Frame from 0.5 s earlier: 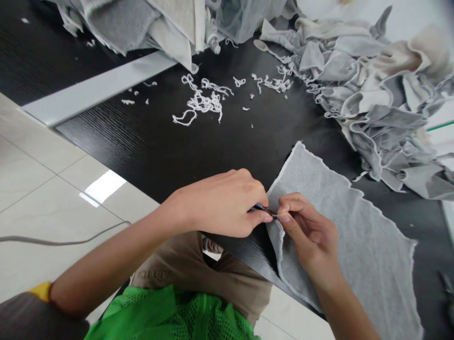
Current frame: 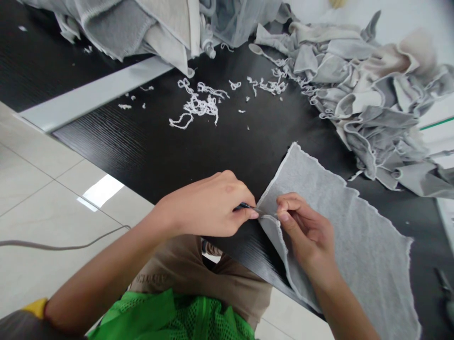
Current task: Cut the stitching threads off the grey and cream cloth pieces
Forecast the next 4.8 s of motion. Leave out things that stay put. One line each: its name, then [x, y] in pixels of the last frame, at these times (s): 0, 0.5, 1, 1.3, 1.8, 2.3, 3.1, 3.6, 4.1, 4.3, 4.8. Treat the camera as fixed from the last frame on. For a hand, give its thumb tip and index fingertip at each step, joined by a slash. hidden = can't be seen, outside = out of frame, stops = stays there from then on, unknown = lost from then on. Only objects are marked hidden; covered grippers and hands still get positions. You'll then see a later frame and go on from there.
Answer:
blue-handled thread snips: [250, 208] [218, 210] [233, 243] [236, 242] [241, 231] [242, 235] [238, 235] [239, 234] [232, 233] [201, 233] [164, 267]
grey cloth piece: [344, 238] [352, 250] [364, 272] [368, 276] [361, 268] [360, 266] [352, 260] [349, 259] [335, 246] stops
left hand: [255, 214]/[259, 223] [228, 214]/[237, 199] [244, 254]/[254, 227] [249, 254]/[256, 235] [256, 242]/[255, 229] [259, 246]/[259, 244] [256, 246]/[257, 237] [255, 246]/[255, 240] [244, 244]/[250, 235] [213, 240]/[224, 225] [176, 280]/[196, 252]
right hand: [280, 211]/[275, 215] [291, 208]/[286, 211] [269, 222]/[265, 229] [273, 230]/[268, 235] [277, 227]/[272, 233] [275, 231]/[270, 238] [279, 232]/[274, 236] [278, 230]/[272, 234] [282, 230]/[275, 232] [284, 226]/[277, 227] [433, 200]/[376, 199]

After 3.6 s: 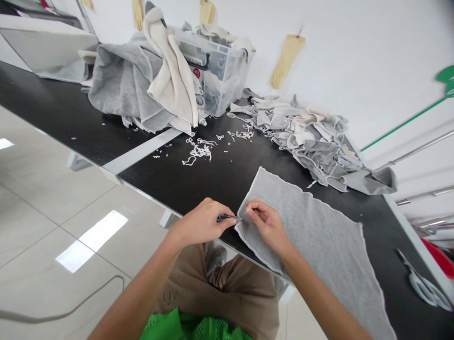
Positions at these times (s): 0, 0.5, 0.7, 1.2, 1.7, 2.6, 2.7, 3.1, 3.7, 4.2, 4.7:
blue-handled thread snips: [228, 217] [224, 217] [207, 216] [189, 235] [167, 246] [180, 258] [182, 259] [181, 257] [178, 259] [167, 252] [168, 261]
grey cloth piece: [316, 243] [307, 236] stops
small white thread snippet: hidden hidden hidden hidden hidden [244, 221] [244, 221] [245, 224] [251, 169] [190, 136] hidden
left hand: [236, 219]/[238, 221] [230, 219]/[235, 218] [214, 217]/[219, 213] [196, 237]/[205, 229] [173, 249]/[185, 236] [185, 262]/[195, 248] [187, 264]/[196, 250] [188, 263]/[196, 249] [184, 263]/[193, 251] [171, 257]/[182, 243] [172, 266]/[183, 252]
right hand: [247, 209]/[246, 215] [248, 209]/[248, 215] [249, 207]/[249, 212] [270, 175]/[268, 180] [208, 143]/[201, 145] [247, 231]/[245, 221] [248, 229]/[246, 218] [247, 224]/[246, 228] [252, 171]/[252, 175] [198, 139]/[192, 141] [227, 143]/[219, 142]

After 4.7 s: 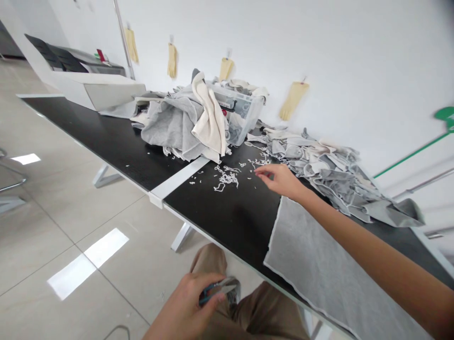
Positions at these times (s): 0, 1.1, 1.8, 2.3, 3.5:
blue-handled thread snips: [216, 290] [228, 301] [216, 298] [218, 299] hidden
left hand: [222, 296]/[227, 281] [234, 309]/[236, 293] [222, 306]/[228, 290] [225, 308]/[229, 291] unknown
right hand: [260, 176]/[253, 174] [302, 252]/[299, 257] [245, 166]/[241, 167] [254, 173]/[242, 163] [340, 310]/[322, 292]

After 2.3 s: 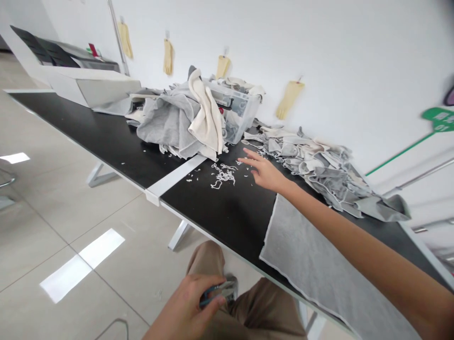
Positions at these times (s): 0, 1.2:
right hand: [251, 170]/[239, 160] [333, 299]/[315, 282]

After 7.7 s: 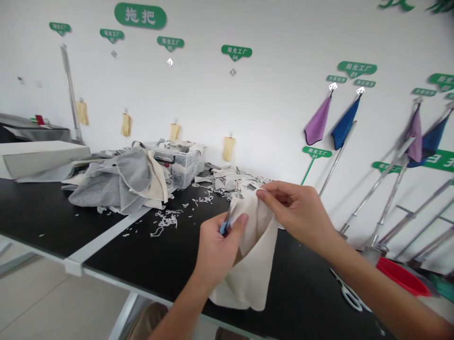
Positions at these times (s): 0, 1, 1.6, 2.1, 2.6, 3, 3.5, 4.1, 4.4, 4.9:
blue-handled thread snips: [226, 223] [224, 187] [205, 178] [205, 156] [204, 135] [220, 179] [214, 207] [212, 247] [215, 266] [223, 287]
cream cloth piece: [248, 260] [226, 250] [227, 239] [270, 201] [276, 209] [254, 237] [246, 253] stops
left hand: [243, 215]/[234, 234] [235, 186]/[220, 202] [219, 179]/[201, 195] unknown
right hand: [260, 194]/[255, 197] [263, 246]/[260, 226] [268, 244]/[266, 247] [368, 177]/[360, 171] [359, 159]/[353, 155] [284, 196]/[285, 200] [264, 224]/[264, 218] [305, 293]/[303, 286] [290, 297]/[290, 278] [287, 285]/[284, 275]

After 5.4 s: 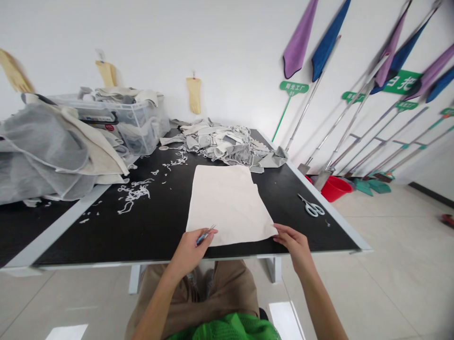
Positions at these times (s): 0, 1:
blue-handled thread snips: [204, 235] [194, 239]
left hand: [214, 233]/[218, 232] [202, 235]/[208, 230]

